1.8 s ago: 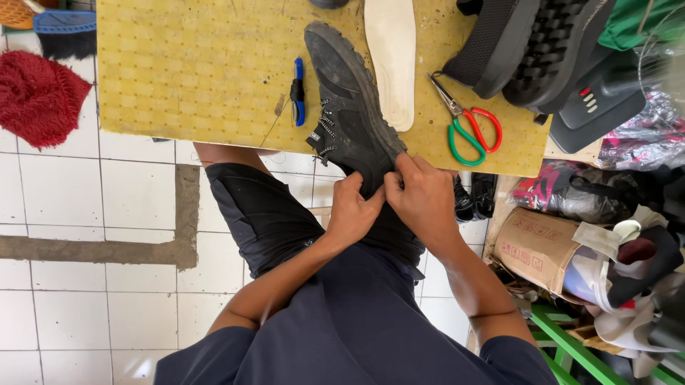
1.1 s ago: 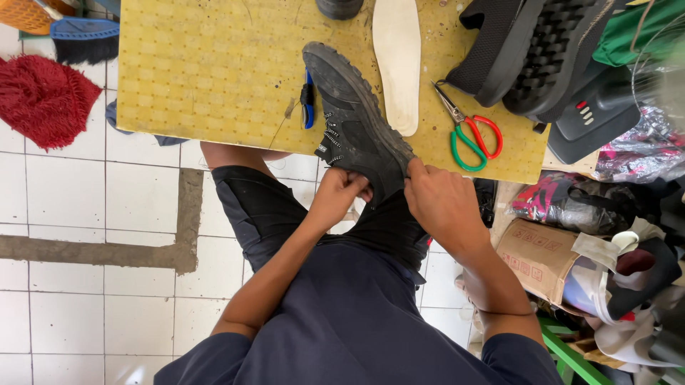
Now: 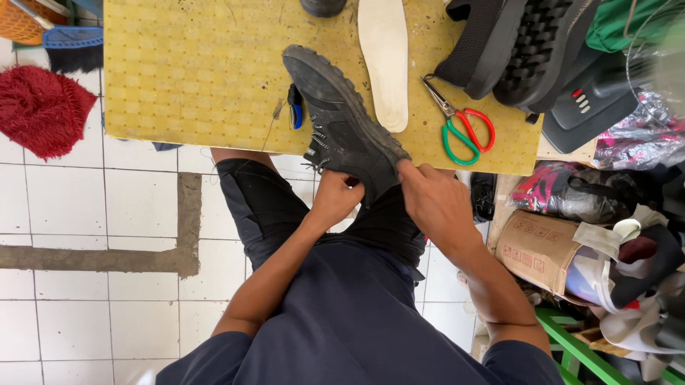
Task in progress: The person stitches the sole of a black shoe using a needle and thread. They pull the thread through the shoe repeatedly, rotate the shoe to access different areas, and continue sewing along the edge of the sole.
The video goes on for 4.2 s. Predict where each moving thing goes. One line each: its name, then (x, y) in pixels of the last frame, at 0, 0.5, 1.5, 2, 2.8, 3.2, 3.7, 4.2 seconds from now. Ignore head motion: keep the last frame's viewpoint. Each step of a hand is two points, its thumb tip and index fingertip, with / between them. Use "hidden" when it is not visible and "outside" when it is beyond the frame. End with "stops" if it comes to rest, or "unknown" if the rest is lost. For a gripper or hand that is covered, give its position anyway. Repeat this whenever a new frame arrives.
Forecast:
left hand: (364, 182)/(372, 185) (369, 184)/(373, 176) (362, 181)/(371, 190) (362, 180)/(373, 189) (357, 188)/(370, 193) (363, 171)/(373, 160) (352, 169)/(358, 156) (351, 187)/(369, 179)
right hand: (407, 183)/(409, 185) (461, 178)/(455, 179) (417, 174)/(414, 166) (415, 166)/(413, 166) (451, 275)/(462, 250) (414, 204)/(410, 187) (410, 209)/(423, 174) (393, 200)/(404, 171)

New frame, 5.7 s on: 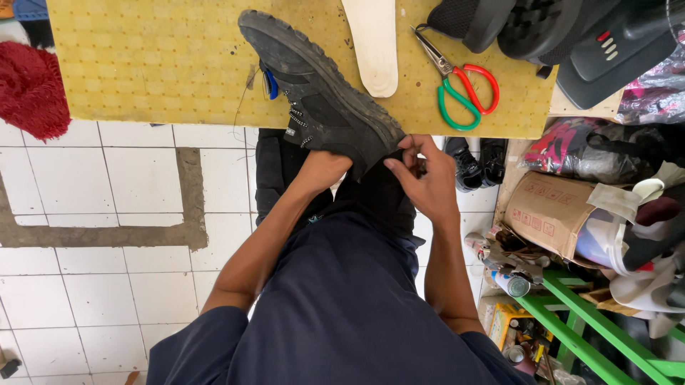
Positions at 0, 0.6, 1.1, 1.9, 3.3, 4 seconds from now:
stitching awl needle: (417, 165) (406, 164) (410, 164) (405, 157) hidden hidden
left hand: (354, 160)/(365, 146) (358, 161)/(366, 150) (358, 161)/(366, 151) (361, 157)/(366, 148) (348, 151)/(354, 137) (364, 152)/(361, 155)
right hand: (390, 165)/(404, 154) (404, 170)/(398, 161) (409, 162)/(400, 157) (400, 159)/(397, 159) (396, 164)/(403, 166) (397, 156)/(404, 162)

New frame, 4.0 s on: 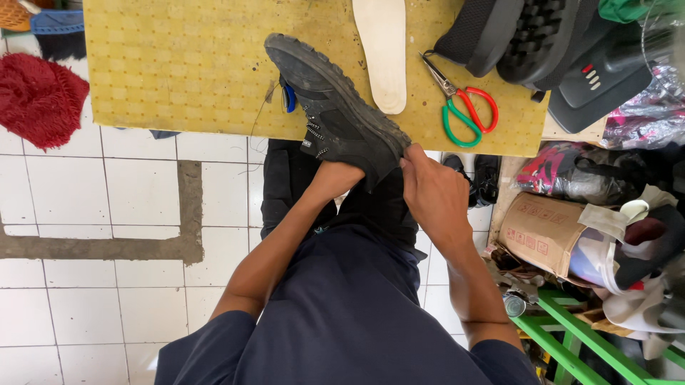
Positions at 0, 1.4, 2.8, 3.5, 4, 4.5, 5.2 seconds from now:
stitching awl needle: hidden (471, 182) (428, 173) (497, 179) hidden hidden (462, 205)
left hand: (371, 165)/(368, 167) (376, 159)/(376, 172) (378, 160)/(381, 174) (380, 171)/(389, 168) (377, 150)/(384, 145) (378, 153)/(385, 145) (381, 159)/(386, 163)
right hand: (406, 167)/(412, 173) (451, 172)/(451, 167) (422, 159)/(421, 151) (492, 174)/(494, 177) (499, 314)/(502, 315) (468, 242)/(477, 223) (460, 195)/(448, 181)

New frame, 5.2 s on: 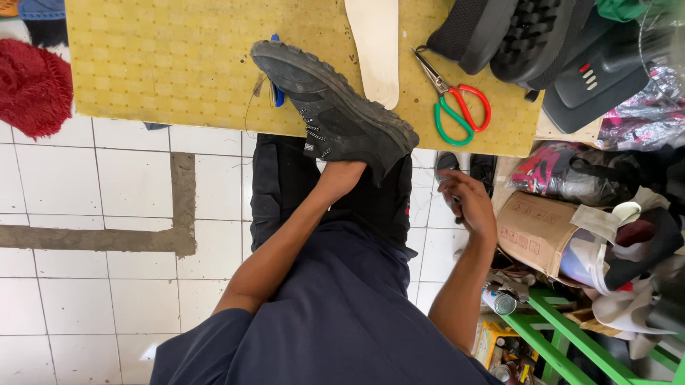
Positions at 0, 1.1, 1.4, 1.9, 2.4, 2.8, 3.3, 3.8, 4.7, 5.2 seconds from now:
black lace-up shoe: (336, 109) (345, 113) (343, 117) (341, 118) (338, 114) (339, 94) (344, 107) (334, 109) (411, 64) (419, 66)
stitching awl needle: (455, 203) (434, 190) (425, 185) (420, 186) (414, 182) (416, 225) (389, 216) (361, 207) (348, 192) (372, 198)
left hand: (374, 155)/(379, 159) (371, 171)/(378, 177) (366, 172)/(372, 175) (360, 166)/(362, 167) (361, 153)/(364, 155) (344, 154)/(349, 139) (354, 176)/(355, 163) (322, 167)/(325, 179) (202, 77)/(212, 78) (208, 77)/(212, 74)
right hand: (454, 194)/(442, 179) (407, 175)/(430, 143) (403, 174)/(409, 170) (399, 173)/(405, 181) (396, 174)/(403, 178) (384, 242)/(390, 197) (466, 188)/(461, 182) (366, 188)/(377, 122) (374, 178)/(445, 105) (338, 200)/(444, 124)

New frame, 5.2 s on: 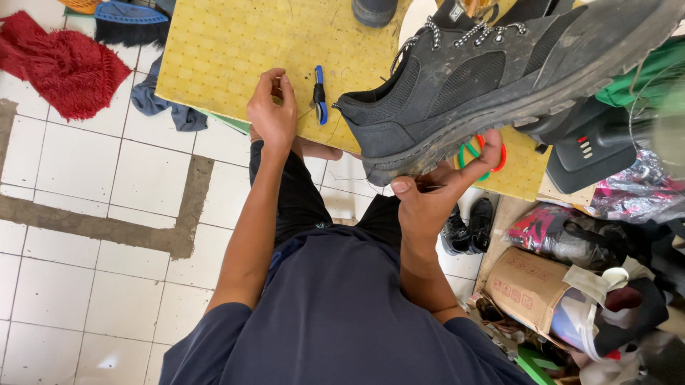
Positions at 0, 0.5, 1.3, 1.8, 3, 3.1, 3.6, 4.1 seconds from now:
black lace-up shoe: (487, 86) (460, 80) (395, 82) (362, 104) (265, 125) (289, 118) (338, 116) (330, 121)
stitching awl needle: (428, 186) (422, 179) hidden hidden hidden hidden (485, 199) hidden
left hand: (284, 82)/(287, 81) (283, 84)/(285, 79) (278, 86)/(285, 81) (389, 194)/(387, 181) (307, 166)/(298, 154) (330, 163)/(324, 149) (380, 168)/(379, 163) (358, 165)/(368, 152)
right hand: (405, 180)/(493, 136) (394, 177)/(480, 125) (416, 153)/(433, 93) (426, 156)/(401, 108) (335, 72)/(335, 58) (380, 104)/(360, 98) (493, 196)/(496, 186) (367, 212)/(375, 165)

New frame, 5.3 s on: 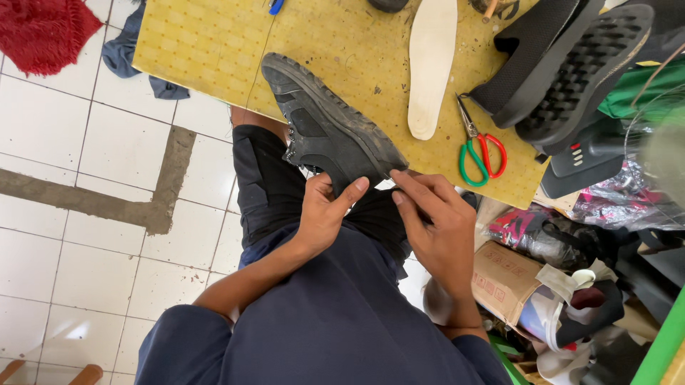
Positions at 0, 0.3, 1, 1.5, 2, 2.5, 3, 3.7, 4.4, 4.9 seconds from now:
black lace-up shoe: (330, 126) (329, 126) (327, 126) (333, 127) (342, 122) (347, 116) (349, 127) (352, 126) (356, 115) (351, 121)
stitching awl needle: (402, 184) (394, 176) (392, 175) (401, 179) (412, 178) (422, 168) (424, 175) (430, 170) (436, 161) (430, 169)
left hand: (361, 190)/(364, 179) (359, 191)/(362, 181) (359, 191)/(362, 180) (377, 186)/(384, 173) (381, 188)/(383, 189) (389, 187)/(398, 183) (380, 183)/(385, 168) (386, 190)/(377, 192) (365, 176)/(370, 179) (382, 169)/(393, 167)
right hand: (401, 195)/(392, 176) (401, 185)/(391, 177) (400, 182)/(391, 179) (404, 185)/(405, 184) (410, 181)/(417, 186) (417, 170)/(426, 172) (413, 178)/(418, 180) (416, 174)/(419, 175) (423, 168)/(423, 168) (424, 175)/(423, 170)

